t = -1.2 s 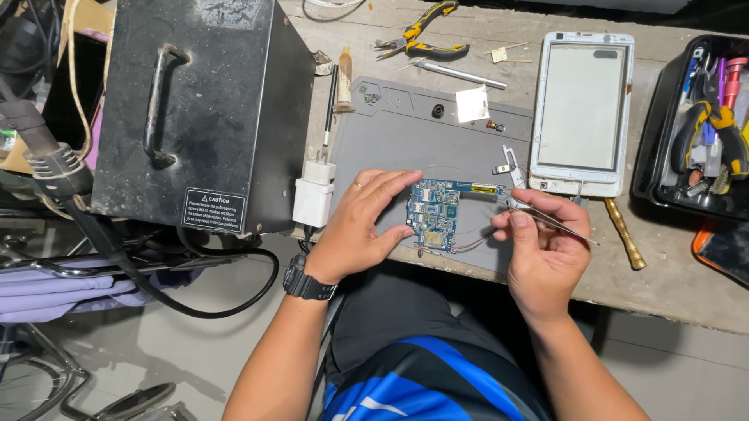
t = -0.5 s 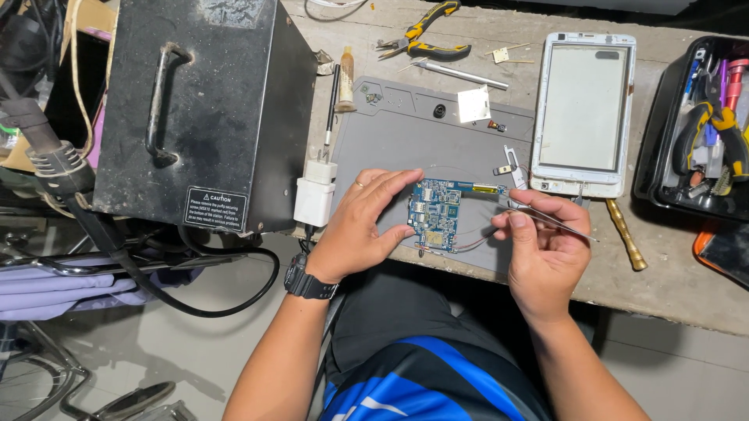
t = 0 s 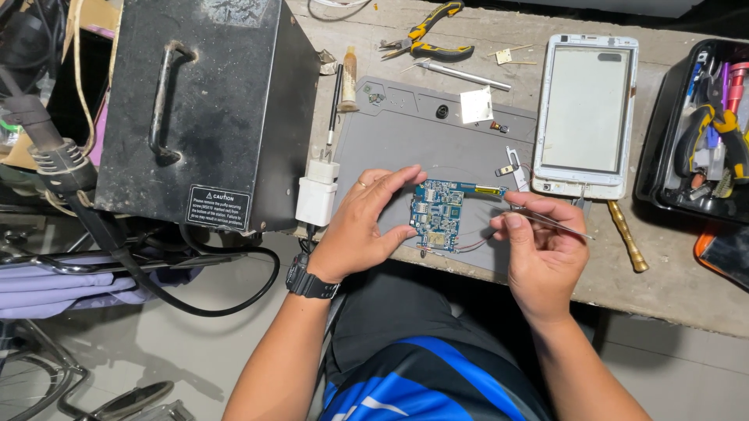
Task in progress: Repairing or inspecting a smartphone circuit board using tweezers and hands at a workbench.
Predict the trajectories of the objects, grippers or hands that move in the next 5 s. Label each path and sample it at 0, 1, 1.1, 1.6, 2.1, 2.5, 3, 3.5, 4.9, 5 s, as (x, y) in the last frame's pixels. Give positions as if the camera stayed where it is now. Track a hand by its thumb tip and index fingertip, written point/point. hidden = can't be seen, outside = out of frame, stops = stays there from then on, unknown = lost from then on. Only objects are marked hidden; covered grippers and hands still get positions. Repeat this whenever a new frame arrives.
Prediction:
metal tweezers: (542, 219) (516, 221) (514, 221) (503, 225) (500, 232) (492, 228) (489, 229) (488, 230) (516, 239) (515, 238)
right hand: (514, 214)/(532, 207) (485, 218)/(500, 209) (485, 219)/(500, 210) (472, 222)/(486, 215) (470, 226)/(484, 221) (461, 221)/(473, 217) (459, 221)/(470, 217) (459, 220)/(468, 218) (486, 229)/(503, 225) (486, 229)/(503, 225)

